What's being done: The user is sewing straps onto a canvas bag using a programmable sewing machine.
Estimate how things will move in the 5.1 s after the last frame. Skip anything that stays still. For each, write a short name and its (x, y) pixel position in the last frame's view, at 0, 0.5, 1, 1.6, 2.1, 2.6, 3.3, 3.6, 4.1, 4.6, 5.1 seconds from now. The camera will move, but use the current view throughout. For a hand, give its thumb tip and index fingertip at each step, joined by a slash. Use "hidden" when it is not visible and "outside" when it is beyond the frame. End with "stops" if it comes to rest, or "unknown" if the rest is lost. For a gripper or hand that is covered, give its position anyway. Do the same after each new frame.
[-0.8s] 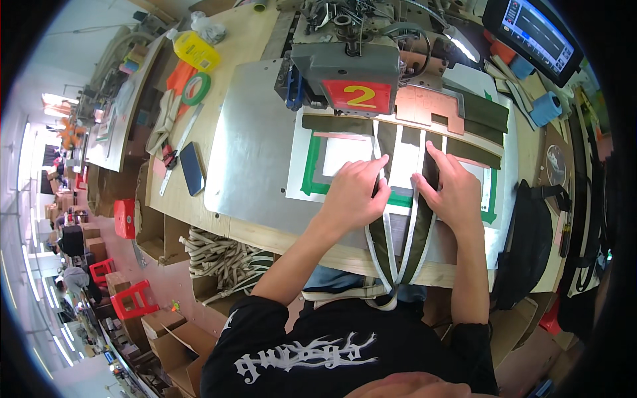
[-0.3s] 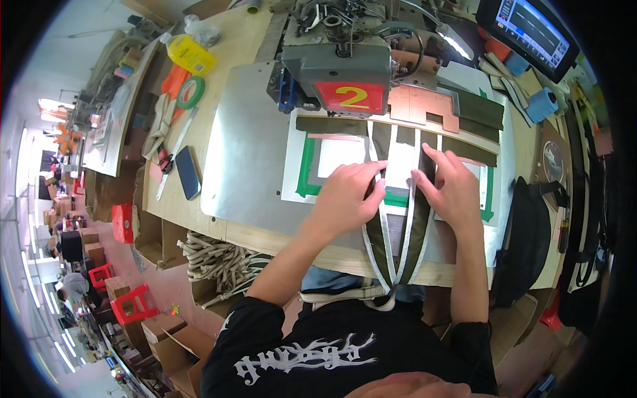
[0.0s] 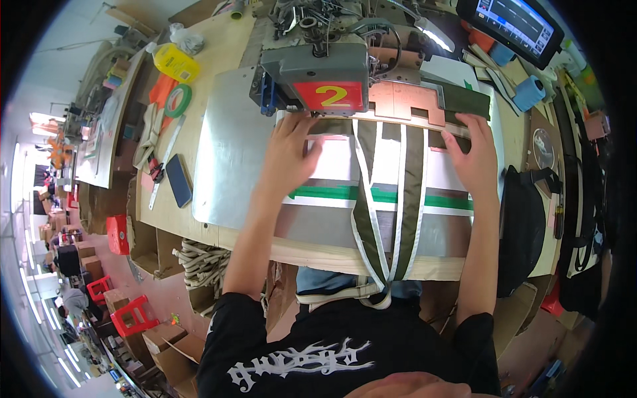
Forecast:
left hand: (320, 135)/(318, 119) (311, 125)/(316, 115) (309, 124)/(310, 115) (310, 122)/(313, 113) (310, 123)/(315, 114) (311, 124)/(312, 118) (354, 187)/(377, 178) (351, 190)/(370, 183) (352, 191)/(373, 183) (310, 150)/(326, 133) (362, 167)/(377, 152)
right hand: (450, 132)/(460, 117) (462, 136)/(461, 125) (461, 137)/(459, 116) (462, 133)/(461, 113) (463, 133)/(462, 113) (463, 134)/(461, 113) (415, 161)/(408, 142) (412, 159)/(399, 140) (402, 162)/(391, 142) (408, 162)/(394, 142) (407, 161)/(395, 141)

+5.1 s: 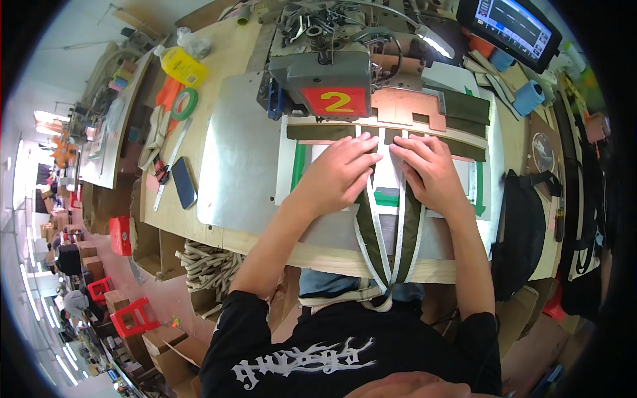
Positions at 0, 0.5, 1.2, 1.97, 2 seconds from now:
left hand: (363, 173)/(378, 158) (409, 188)/(428, 166) stops
right hand: (407, 166)/(395, 147) (493, 77)/(502, 53) (506, 59)/(512, 45) stops

